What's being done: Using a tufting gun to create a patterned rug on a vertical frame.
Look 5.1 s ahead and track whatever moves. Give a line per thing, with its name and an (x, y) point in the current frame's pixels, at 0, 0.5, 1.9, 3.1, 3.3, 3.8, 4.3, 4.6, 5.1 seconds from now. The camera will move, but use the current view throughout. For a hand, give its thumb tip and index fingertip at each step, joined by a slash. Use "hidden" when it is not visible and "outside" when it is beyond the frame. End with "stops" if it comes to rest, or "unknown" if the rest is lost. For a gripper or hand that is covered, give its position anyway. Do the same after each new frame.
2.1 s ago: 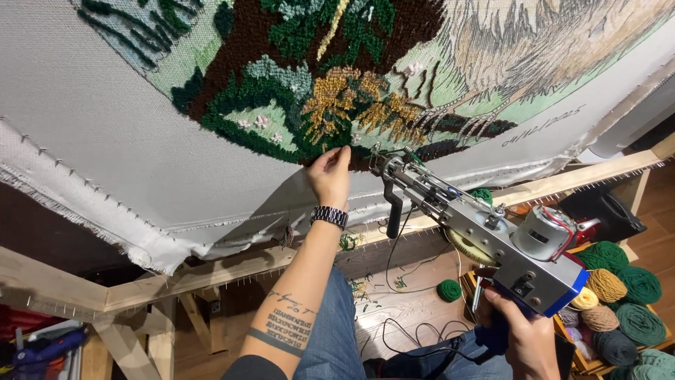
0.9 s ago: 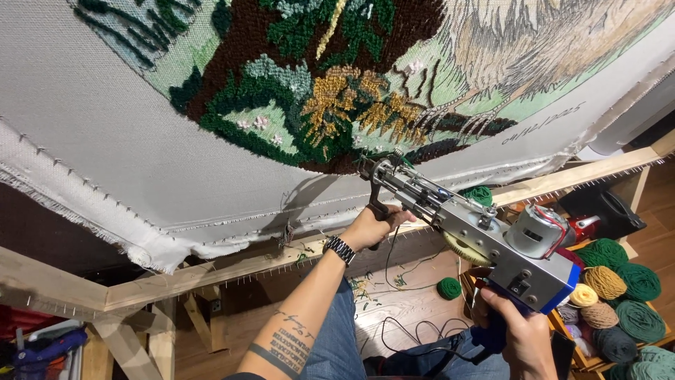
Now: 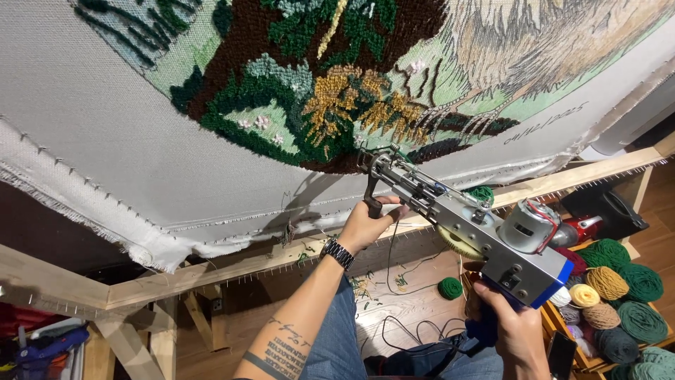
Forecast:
silver and blue tufting gun: (483, 237) (471, 229) (440, 202) (483, 237) (479, 234) (461, 219) (439, 210) (441, 208) (448, 208)
left hand: (406, 209)/(402, 204) (399, 200)/(392, 198) (384, 177)/(377, 175) (408, 211)/(410, 215) (405, 215)/(406, 215) (401, 202)/(397, 199) (385, 186)/(375, 182) (385, 185)/(378, 181) (393, 185)/(373, 170)
right hand: (477, 285)/(485, 277) (464, 270)/(466, 269) (436, 250)/(443, 257) (478, 285)/(481, 288) (474, 283)/(481, 276) (453, 264)/(453, 267) (424, 251)/(419, 248) (427, 247)/(419, 246) (437, 252)/(430, 247)

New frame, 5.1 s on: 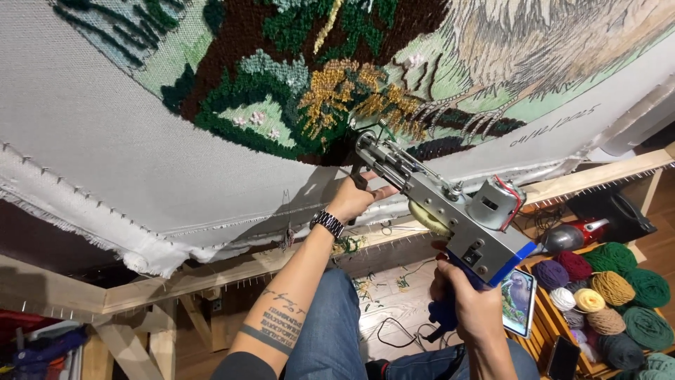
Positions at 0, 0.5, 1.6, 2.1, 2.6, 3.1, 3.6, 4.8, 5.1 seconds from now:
silver and blue tufting gun: (454, 215) (497, 255) (517, 266) (514, 260) (491, 242) (479, 230) (448, 216) (512, 250) (513, 252)
left hand: (396, 190)/(375, 174) (417, 225)/(393, 216) (420, 232)/(420, 224) (423, 231)/(428, 235) (418, 219)/(411, 212) (413, 209)/(404, 199) (395, 188)/(388, 187) (424, 212)/(431, 217) (406, 204)/(405, 197)
right hand: (442, 262)/(434, 255) (487, 306)/(493, 323) (513, 316)/(497, 308) (515, 306)/(517, 327) (489, 286)/(492, 303) (472, 272)/(482, 265) (436, 255)/(447, 256) (507, 294)/(504, 315) (509, 295)/(513, 316)

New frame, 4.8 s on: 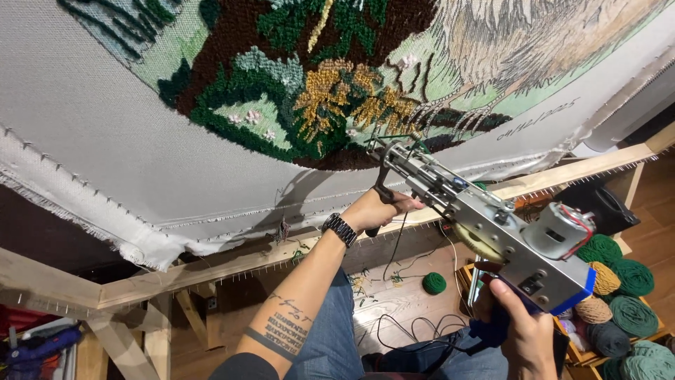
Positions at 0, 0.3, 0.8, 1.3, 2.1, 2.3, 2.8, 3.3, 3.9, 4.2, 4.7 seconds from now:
silver and blue tufting gun: (499, 239) (500, 240) (497, 240) (484, 240) (483, 238) (478, 237) (485, 239) (490, 236) (475, 226) (469, 219) (428, 207)
left hand: (415, 204)/(423, 209) (398, 196)/(398, 191) (351, 144)/(353, 146) (348, 166)/(351, 169) (362, 188)/(367, 179) (389, 205)/(390, 197) (391, 218)/(400, 199) (413, 221)/(411, 225) (402, 211)/(404, 208) (388, 204)/(392, 196) (381, 181)/(375, 183)
right hand: (494, 280)/(491, 300) (496, 281)/(500, 301) (492, 282)/(490, 296) (479, 282)/(480, 294) (480, 282)/(483, 292) (474, 282)/(484, 281) (482, 282)/(487, 292) (487, 280)/(495, 284) (474, 265)/(472, 270) (465, 257)/(470, 260) (425, 256)/(444, 232)

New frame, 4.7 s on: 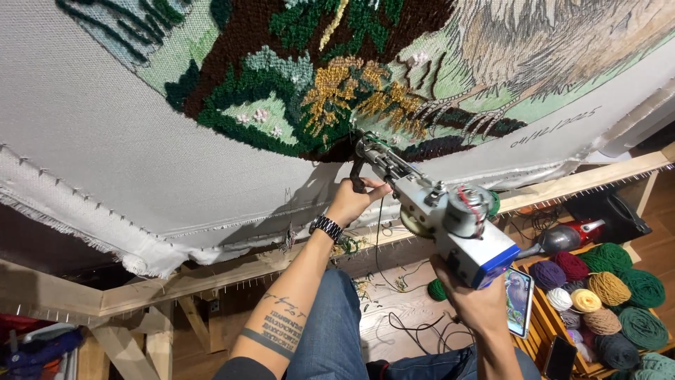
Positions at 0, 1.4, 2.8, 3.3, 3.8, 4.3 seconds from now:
silver and blue tufting gun: (439, 216) (463, 222) (495, 242) (475, 226) (451, 211) (451, 206)
left hand: (389, 188)/(383, 189) (397, 188)/(382, 175) (418, 222)/(412, 219) (409, 209)/(401, 206) (392, 187)/(382, 185) (393, 178)/(385, 176)
right hand: (437, 268)/(456, 243) (456, 262)/(464, 273) (489, 288)/(500, 286) (470, 268)/(478, 273) (438, 245)/(443, 268) (439, 244)/(443, 268)

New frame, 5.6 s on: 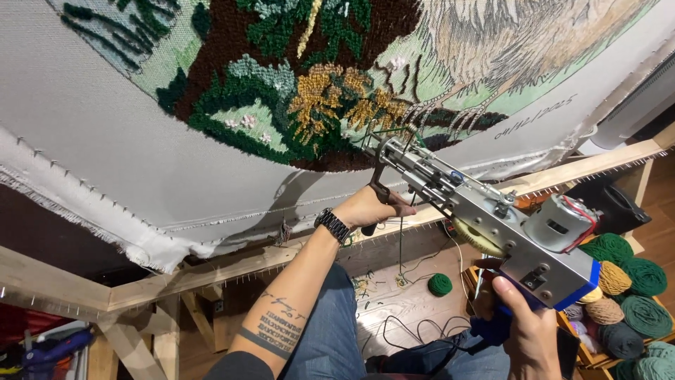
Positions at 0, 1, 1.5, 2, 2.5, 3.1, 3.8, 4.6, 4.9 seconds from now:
silver and blue tufting gun: (500, 236) (460, 212) (438, 202) (441, 198) (440, 198) (443, 193) (490, 231) (509, 231) (509, 229)
left hand: (409, 211)/(413, 212) (396, 200)/(391, 205) (385, 181)/(384, 182) (388, 173)/(387, 172) (387, 171)/(370, 178) (374, 175)/(385, 167) (406, 205)/(417, 200) (414, 207)/(422, 206) (419, 210)/(420, 209)
right hand: (496, 276)/(501, 282) (453, 250)/(459, 260) (427, 235)/(439, 246) (432, 232)/(442, 233) (430, 232)/(438, 235) (431, 229)/(434, 246) (483, 273)/(491, 272) (505, 272)/(502, 274) (512, 273)/(513, 268)

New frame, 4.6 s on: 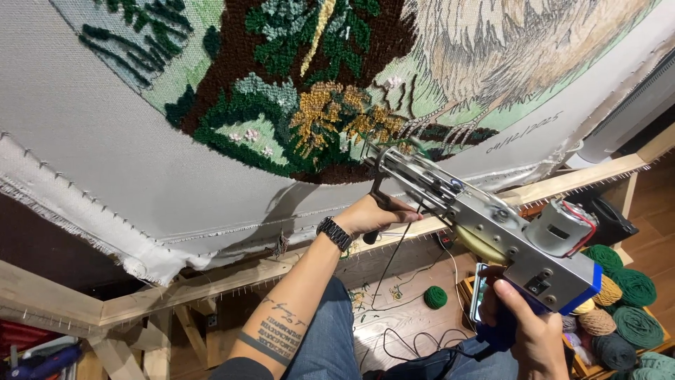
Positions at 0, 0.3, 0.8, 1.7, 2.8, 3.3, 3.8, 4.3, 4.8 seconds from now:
silver and blue tufting gun: (503, 241) (503, 239) (486, 233) (462, 217) (441, 198) (461, 211) (496, 235) (465, 225) (436, 203)
left hand: (411, 218)/(418, 217) (416, 221)/(417, 220) (402, 224)/(411, 213) (397, 207)/(400, 202) (385, 181)/(384, 179) (391, 189)/(382, 178) (414, 208)/(416, 209) (397, 210)/(399, 206) (381, 186)/(372, 186)
right hand: (500, 281)/(498, 283) (507, 282)/(508, 277) (486, 277)/(485, 277) (460, 255)/(468, 254) (433, 233)/(443, 240) (456, 249)/(461, 256) (494, 278)/(497, 284) (461, 261)/(468, 269) (426, 238)/(433, 250)

